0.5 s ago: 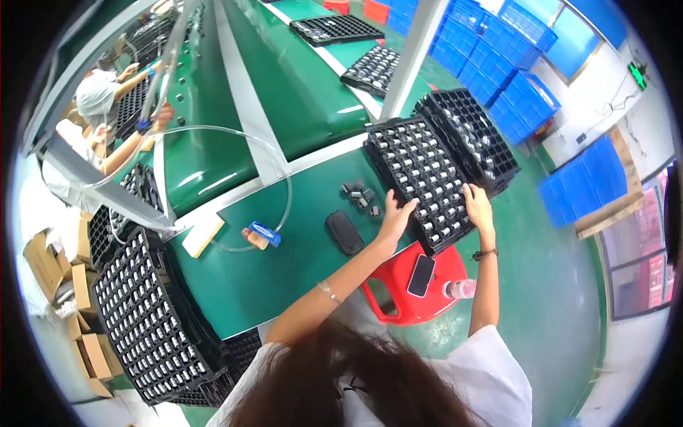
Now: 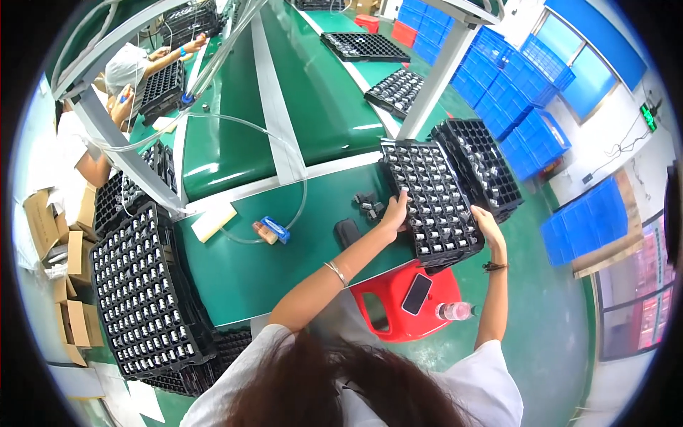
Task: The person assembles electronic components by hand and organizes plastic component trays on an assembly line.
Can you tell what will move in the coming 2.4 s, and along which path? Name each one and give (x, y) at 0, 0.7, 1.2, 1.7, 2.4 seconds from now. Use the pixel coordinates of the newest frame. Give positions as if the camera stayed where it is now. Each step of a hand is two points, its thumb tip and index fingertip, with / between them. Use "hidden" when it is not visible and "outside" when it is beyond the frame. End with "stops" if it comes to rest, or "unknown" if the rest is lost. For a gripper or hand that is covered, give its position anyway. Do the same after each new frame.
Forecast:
black plastic tray of components: (432, 201) (440, 200) (430, 203) (437, 200) (434, 215)
left hand: (406, 191)/(406, 198) (442, 205)/(414, 208) (364, 266)/(351, 268) (409, 255)/(400, 238) (410, 207)/(398, 201)
right hand: (472, 207)/(465, 210) (481, 204)/(478, 211) (454, 212)/(455, 207) (470, 204)/(474, 202) (471, 213)/(458, 220)

